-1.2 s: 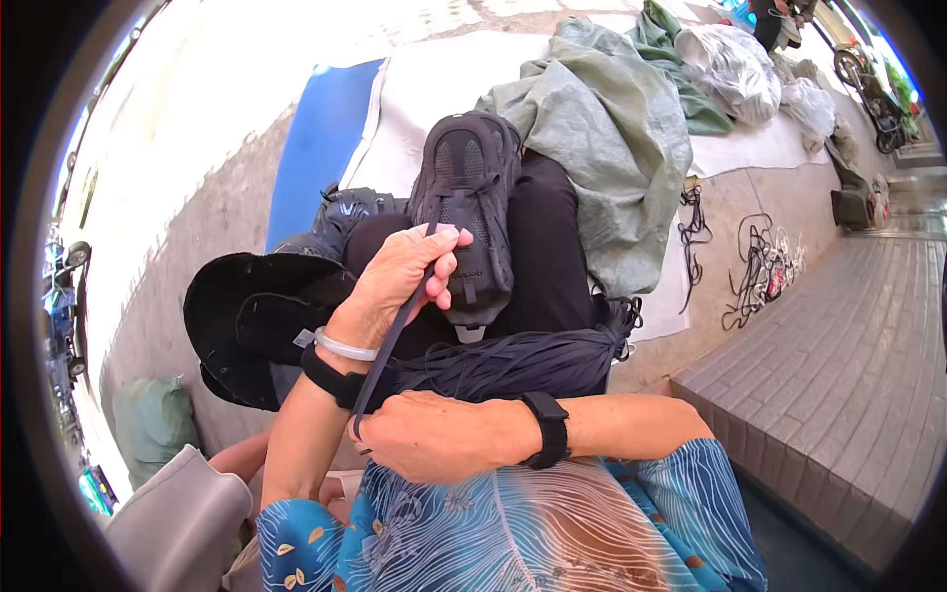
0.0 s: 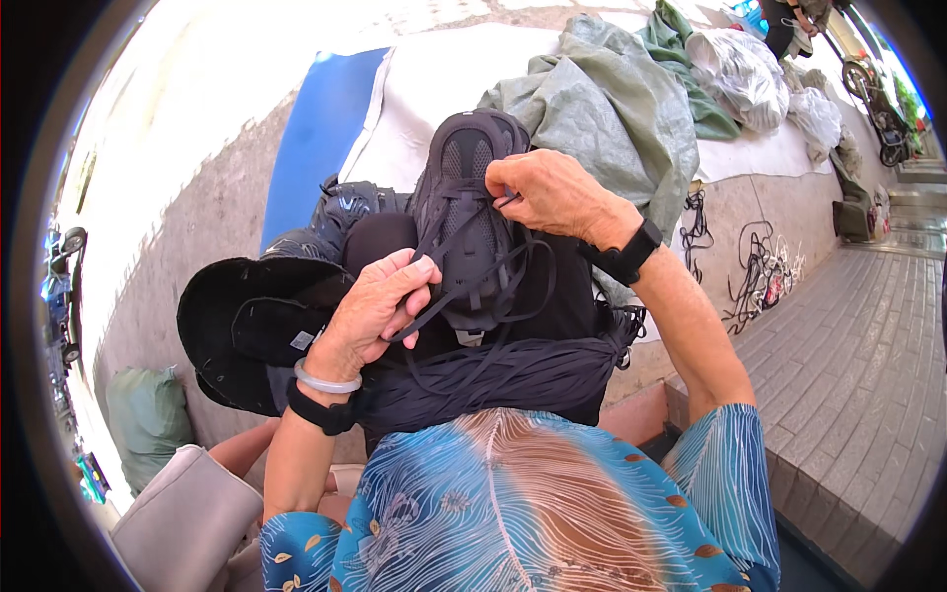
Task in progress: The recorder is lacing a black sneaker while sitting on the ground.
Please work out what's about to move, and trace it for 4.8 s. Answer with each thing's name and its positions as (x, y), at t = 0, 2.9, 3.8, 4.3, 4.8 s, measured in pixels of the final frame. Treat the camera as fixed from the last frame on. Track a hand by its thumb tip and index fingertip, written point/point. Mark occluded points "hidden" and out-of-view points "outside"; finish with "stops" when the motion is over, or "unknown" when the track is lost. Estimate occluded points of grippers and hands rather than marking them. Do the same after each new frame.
black sneaker: (471, 219) (471, 219) (473, 241) (480, 242) (466, 220)
black shoelace: (471, 266) (503, 289) (363, 255) (479, 216) (460, 192)
left hand: (427, 257)/(436, 278) (121, 336)/(155, 355) unknown
right hand: (507, 201)/(506, 189) (861, 159)/(830, 141) (461, 219)/(458, 198) (675, 230)/(671, 231) (491, 201)/(498, 196)

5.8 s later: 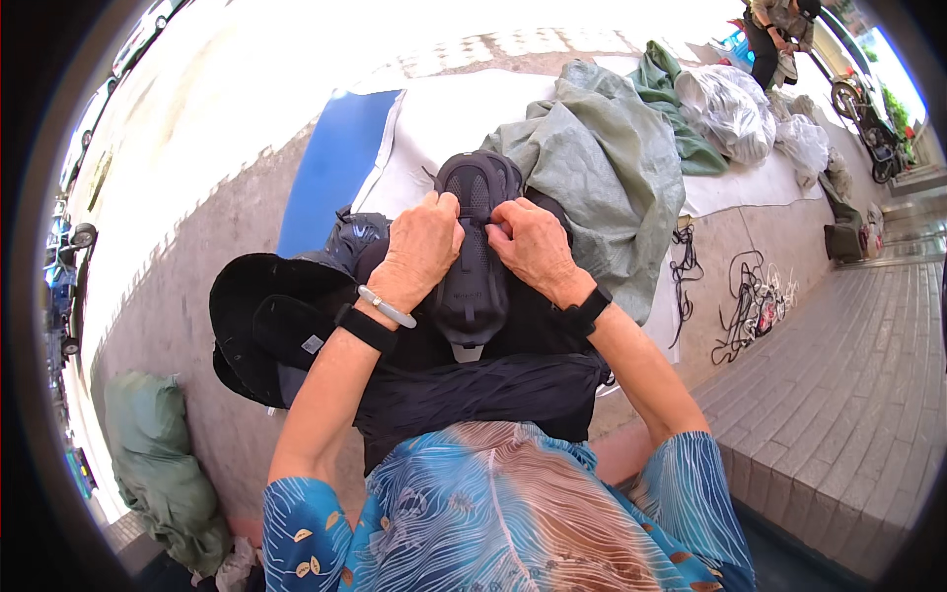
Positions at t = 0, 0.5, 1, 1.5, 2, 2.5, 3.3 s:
left hand: (452, 221)/(447, 215) (434, 222)/(430, 213) (448, 221)/(442, 216) (445, 215)/(437, 220) (437, 255)/(420, 249) (461, 308)/(456, 302) (465, 250)/(477, 242)
right hand: (493, 229)/(500, 222) (492, 228)/(496, 222) (490, 230)/(495, 223) (485, 217)/(486, 208) (496, 252)/(502, 234) (502, 238)/(511, 221) (477, 260)/(471, 270)

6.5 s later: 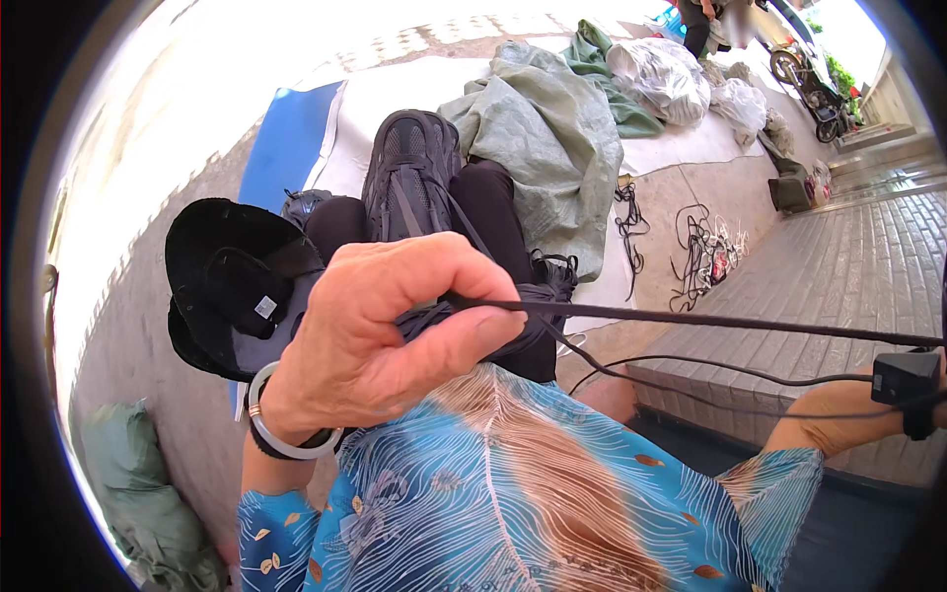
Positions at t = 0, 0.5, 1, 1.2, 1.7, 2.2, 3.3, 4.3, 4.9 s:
black sneaker: (411, 185) (411, 185) (398, 204) (410, 202) (405, 206) (412, 203) (408, 202) (408, 181) (408, 181)
black shoelace: (540, 308) (429, 216) (376, 173) (387, 179) (393, 172) (410, 171) (399, 177) (393, 195) (427, 211)

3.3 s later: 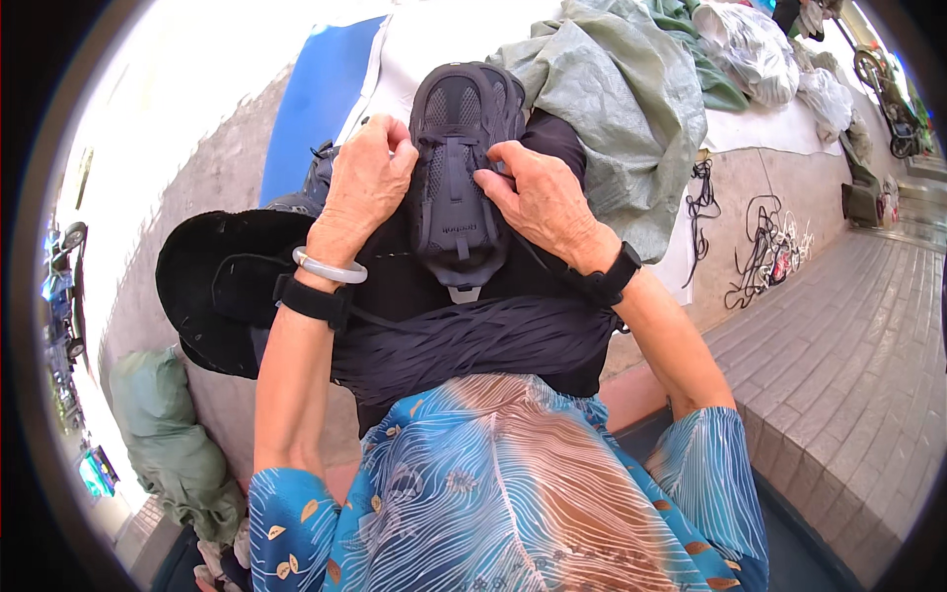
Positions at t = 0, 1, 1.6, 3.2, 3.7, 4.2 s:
black sneaker: (462, 175) (464, 148) stops
black shoelace: (451, 144) (438, 182) (478, 225) hidden (553, 221) (730, 390)
left hand: (405, 144)/(395, 141) (460, 223)/(445, 227) (515, 296)/(493, 296) (457, 275)/(474, 310) (463, 155)/(521, 210) (391, 205)/(524, 35)
right hand: (483, 178)/(497, 162) (505, 181)/(493, 165) (499, 198)/(474, 223) unknown

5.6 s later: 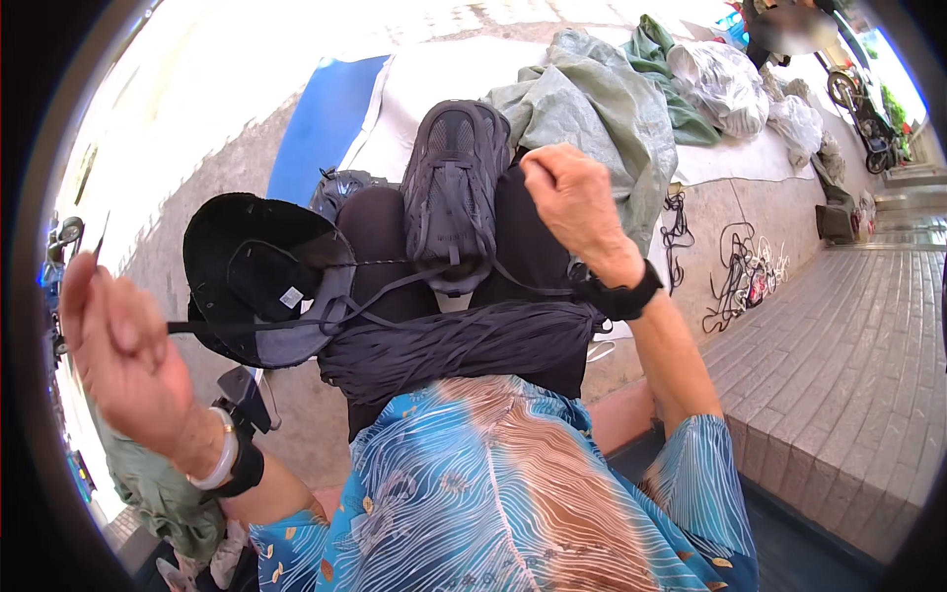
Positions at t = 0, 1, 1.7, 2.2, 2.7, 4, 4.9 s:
black sneaker: (453, 195) (465, 200) (460, 196) (463, 196) (465, 192) (464, 177) (464, 177)
black shoelace: (422, 271) (454, 162) (457, 171) (460, 177) (465, 188) hidden (692, 252)
left hand: (113, 274)/(124, 248) (446, 169)/(442, 164) (416, 170)/(407, 168) (451, 209)/(427, 211) (437, 245)/(424, 251) (466, 195)/(477, 212) (522, 286)/(523, 271)
right hand: (548, 163)/(547, 165) (475, 170)/(475, 160) (490, 190)/(493, 179) (487, 213)/(504, 206) (491, 243)/(503, 231) (468, 196)/(463, 180) unknown

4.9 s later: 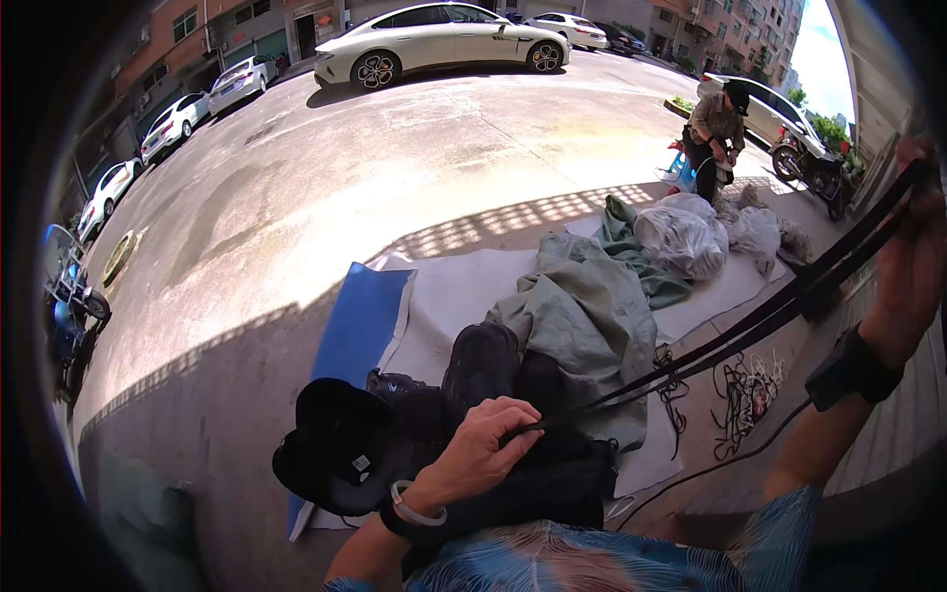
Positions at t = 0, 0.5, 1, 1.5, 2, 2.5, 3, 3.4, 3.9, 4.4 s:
black shoelace: (636, 391) (604, 442) (560, 499) (500, 408) (480, 377) stops
left hand: (533, 438)/(532, 430) (481, 377)/(516, 407) (468, 403)/(467, 393) (507, 424)/(509, 450) (384, 413)/(401, 443) (130, 424)/(137, 421) unknown

